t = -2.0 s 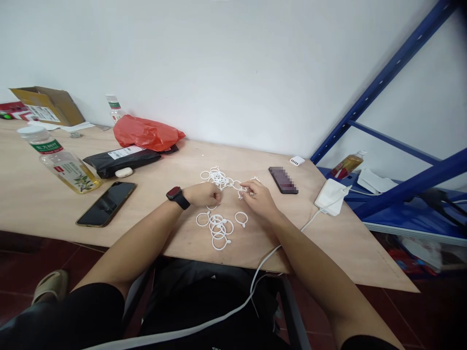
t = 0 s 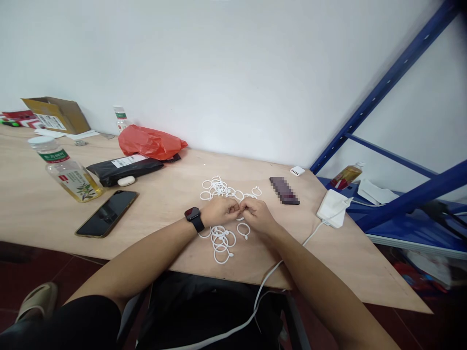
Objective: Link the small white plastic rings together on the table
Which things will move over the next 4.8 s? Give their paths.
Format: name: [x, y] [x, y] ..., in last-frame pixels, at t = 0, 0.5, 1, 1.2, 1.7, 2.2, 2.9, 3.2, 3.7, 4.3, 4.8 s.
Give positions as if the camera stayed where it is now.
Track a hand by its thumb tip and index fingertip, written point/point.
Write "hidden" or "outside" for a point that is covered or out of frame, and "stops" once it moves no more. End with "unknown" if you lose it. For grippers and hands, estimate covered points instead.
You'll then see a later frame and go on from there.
white plastic ring: [240, 214] [242, 210] [242, 202] [244, 205] hidden hidden hidden hidden hidden hidden hidden
white plastic ring: [243, 228] [243, 228] [243, 228] [243, 228] [241, 212] [238, 205] [237, 207] [237, 209] [236, 209] [247, 202] hidden
left hand: [238, 212]/[234, 215] [240, 211]/[235, 214] [237, 205]/[232, 208] [225, 194]/[223, 192] [236, 214]/[246, 213] [241, 207]/[237, 203] [233, 206]/[239, 204] [236, 207]/[239, 204] [234, 207]/[236, 207] [231, 219]/[234, 212] [230, 225]/[226, 223]
right hand: [246, 211]/[242, 213] [246, 209]/[240, 207] [249, 203]/[242, 194] [248, 212]/[242, 209] [244, 209]/[245, 213] [243, 204]/[239, 199] [240, 206]/[236, 206] [240, 205]/[236, 205] [238, 209]/[237, 210] [248, 201]/[248, 196] [240, 208]/[238, 204]

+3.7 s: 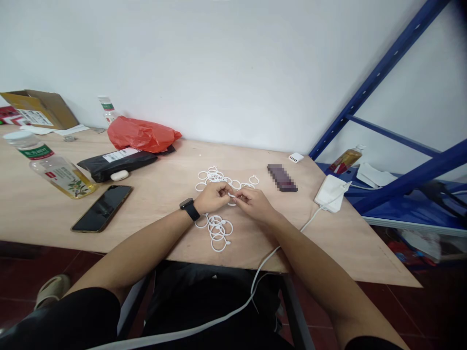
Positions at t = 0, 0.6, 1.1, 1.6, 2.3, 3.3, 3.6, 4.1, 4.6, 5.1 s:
white plastic ring: [232, 199] [244, 191] hidden hidden hidden hidden hidden hidden hidden hidden
white plastic ring: hidden hidden [223, 216] [224, 211] [230, 200] [238, 195] [241, 192] hidden hidden hidden
white plastic ring: hidden hidden hidden hidden [230, 215] [230, 215] [231, 213] [226, 199] [229, 195] [233, 196]
left hand: [231, 197]/[232, 197] [228, 209]/[230, 202] [227, 215]/[223, 213] [226, 206]/[227, 208] [231, 197]/[231, 197] [236, 197]/[234, 194] [232, 217]/[232, 211] [227, 197]/[232, 195] [235, 192]/[233, 189] [236, 190]/[230, 201]
right hand: [234, 199]/[234, 200] [245, 190]/[245, 185] [237, 197]/[235, 193] [229, 214]/[231, 210] [237, 198]/[233, 198] [244, 192]/[237, 190] [247, 186]/[243, 175] [236, 199]/[231, 190] [231, 201]/[228, 195] [234, 197]/[237, 201]

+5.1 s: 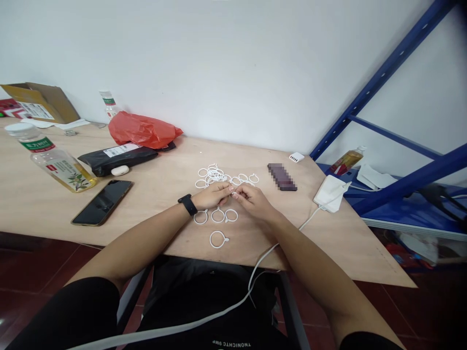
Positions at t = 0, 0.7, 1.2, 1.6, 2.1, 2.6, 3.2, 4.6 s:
white plastic ring: [217, 216] [217, 216] [217, 216] [217, 216] [217, 216] [222, 209] [232, 192] [229, 200]
left hand: [235, 187]/[229, 197] [234, 187]/[230, 199] [237, 184]/[232, 194] [241, 193]/[236, 201] [238, 194]/[237, 196] [221, 205]/[222, 204] [231, 193]/[235, 190] [225, 196]/[231, 198]
right hand: [234, 193]/[236, 198] [238, 195]/[238, 201] [235, 194]/[234, 191] [239, 195]/[238, 194] [245, 188]/[239, 184] [239, 189]/[236, 185] [236, 193]/[233, 194] [234, 201]/[234, 202]

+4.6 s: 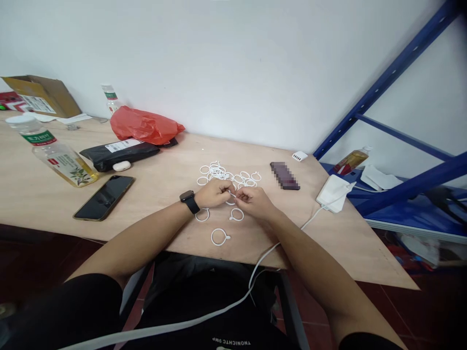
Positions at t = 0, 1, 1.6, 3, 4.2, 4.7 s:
white plastic ring: [237, 214] [236, 205] [240, 193] [233, 193] [242, 194] hidden
white plastic ring: [202, 215] [202, 215] [202, 215] [202, 215] [219, 205] [233, 196]
left hand: [227, 194]/[233, 197] [235, 210]/[234, 211] [237, 189]/[237, 190] [228, 190]/[237, 194] [222, 203]/[221, 200] [233, 196]/[237, 192]
right hand: [236, 199]/[236, 200] [239, 191]/[236, 188] [241, 187]/[238, 188] [237, 192]/[235, 194] [239, 190]/[236, 186] [236, 196]/[234, 197]

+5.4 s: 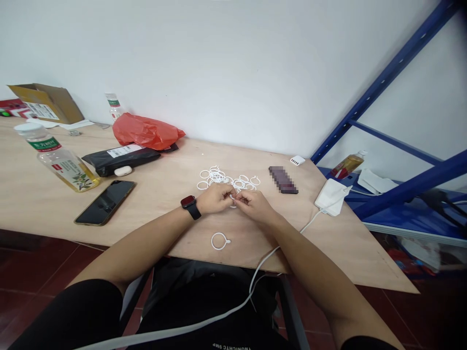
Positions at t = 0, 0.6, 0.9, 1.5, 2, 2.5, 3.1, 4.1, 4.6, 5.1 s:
white plastic ring: [233, 201] [243, 197] [241, 198] hidden hidden hidden hidden hidden hidden hidden
white plastic ring: [219, 241] [219, 241] [223, 230] [231, 199] [233, 196] [238, 200] [240, 201] [241, 197] [241, 198] hidden
left hand: [230, 198]/[234, 199] [228, 218]/[236, 212] [224, 229]/[227, 227] [231, 194]/[234, 195] [235, 198]/[235, 196] [240, 203]/[233, 207] [242, 202]/[234, 207] [239, 200]/[235, 201] [232, 191]/[226, 191] [225, 201]/[221, 175]
right hand: [234, 201]/[237, 204] [245, 189]/[245, 181] [240, 192]/[240, 188] [237, 196]/[232, 192] [239, 198]/[235, 194] [244, 200]/[239, 198] [245, 199]/[242, 199] [244, 196]/[237, 192] [240, 193]/[238, 179] [235, 200]/[239, 176]

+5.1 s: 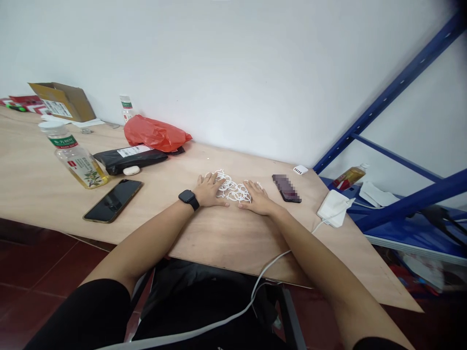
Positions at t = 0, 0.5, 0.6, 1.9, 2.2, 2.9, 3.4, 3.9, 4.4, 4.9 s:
pile of white plastic rings: [231, 189] [231, 177] [231, 176] stops
left hand: [229, 205]/[226, 179] [234, 191]/[229, 172] [234, 188]/[230, 171] [247, 191]/[244, 194] [247, 198]/[243, 198] [244, 190]/[238, 195] [234, 188]/[232, 177] [236, 187]/[237, 186] stops
right hand: [238, 206]/[243, 181] [233, 187]/[238, 171] [235, 184]/[239, 171] [249, 172]/[241, 175] [248, 177]/[240, 179] [256, 174]/[251, 182] [240, 183]/[241, 185] [238, 188]/[234, 186] stops

